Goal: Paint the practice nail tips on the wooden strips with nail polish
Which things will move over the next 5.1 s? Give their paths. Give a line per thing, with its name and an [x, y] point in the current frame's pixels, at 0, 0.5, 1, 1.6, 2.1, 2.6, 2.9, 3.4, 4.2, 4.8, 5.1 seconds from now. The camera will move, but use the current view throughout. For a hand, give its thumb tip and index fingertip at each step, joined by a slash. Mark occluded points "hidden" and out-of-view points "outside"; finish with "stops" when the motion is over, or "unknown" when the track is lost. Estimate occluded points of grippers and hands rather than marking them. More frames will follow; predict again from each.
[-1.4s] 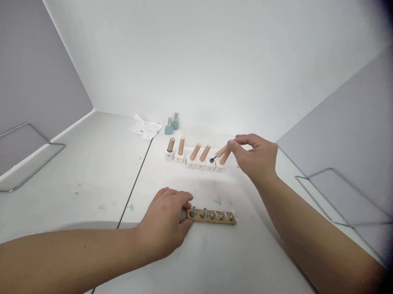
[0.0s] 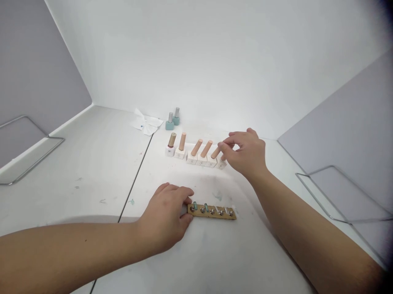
nail polish brush with peach cap: [216, 152] [216, 152] [251, 154] [240, 197] [232, 196] [229, 192] [229, 191] [232, 199] [233, 200] [237, 208] [233, 198]
right hand: [223, 144]/[225, 152] [223, 143]/[226, 151] [266, 142]/[269, 144] [252, 184]/[255, 187] [242, 183]/[244, 186] [241, 180]/[241, 184] [242, 181]/[243, 187] [246, 188]/[246, 193] [247, 191]/[249, 194] [247, 195]/[250, 197] [243, 186]/[246, 190]

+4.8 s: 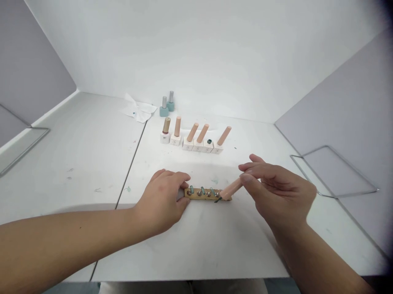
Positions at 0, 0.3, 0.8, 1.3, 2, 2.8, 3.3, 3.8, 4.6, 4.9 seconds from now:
nail polish brush with peach cap: [232, 189] [229, 180] [227, 173] [236, 175] [235, 183] [230, 182] [229, 174] [233, 175] [237, 183] [232, 179]
right hand: [242, 175]/[245, 177] [239, 168]/[241, 172] [239, 164]/[241, 168] [248, 166]/[248, 175] [245, 174]/[250, 181] [239, 169]/[242, 177] [240, 162]/[240, 167] [244, 165]/[243, 172] [247, 170]/[251, 177] [243, 168]/[244, 173]

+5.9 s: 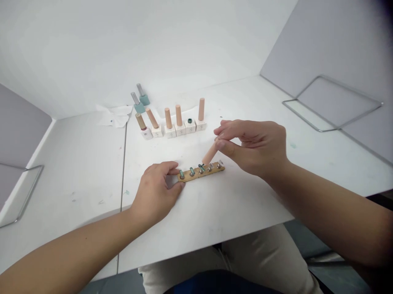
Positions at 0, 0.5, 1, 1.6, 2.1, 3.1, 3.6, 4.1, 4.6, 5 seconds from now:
right hand: [219, 142]/[220, 151] [219, 147]/[220, 149] [220, 148]/[221, 152] [221, 147]/[222, 148] [218, 144]/[219, 147] [214, 138]/[215, 144] [216, 136]/[214, 143] [216, 140]/[216, 147] [217, 142]/[217, 148] [219, 143]/[220, 147]

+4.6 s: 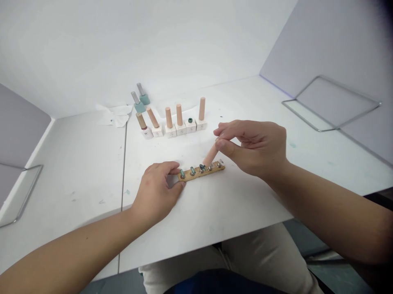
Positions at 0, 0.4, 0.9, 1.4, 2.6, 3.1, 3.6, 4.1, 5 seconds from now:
nail polish brush with peach cap: [211, 154] [212, 157] [212, 155] [209, 149] [216, 162] [209, 156] [211, 154] [213, 154] [204, 155]
left hand: [179, 181]/[178, 167] [179, 181]/[178, 167] [179, 181]/[178, 168] [179, 181]/[178, 168] [178, 182]/[179, 170] [178, 183]/[180, 171] [178, 182]/[180, 172] [176, 182]/[182, 175] [175, 182]/[182, 176]
right hand: [218, 142]/[218, 148] [220, 143]/[222, 147] [219, 140]/[221, 143] [217, 137]/[218, 146] [222, 145]/[224, 151] [216, 142]/[217, 143] [219, 139]/[219, 140] [213, 136]/[218, 139] [199, 140]/[205, 141]

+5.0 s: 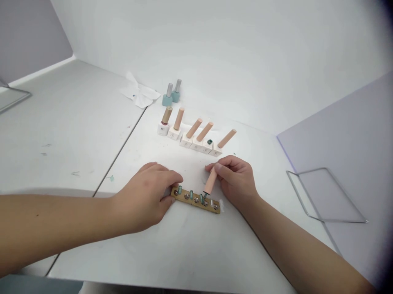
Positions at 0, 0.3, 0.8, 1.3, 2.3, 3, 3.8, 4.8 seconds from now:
nail polish brush with peach cap: [211, 181] [210, 178] [211, 173] [209, 178] [209, 176] [210, 179] [210, 176] [213, 178]

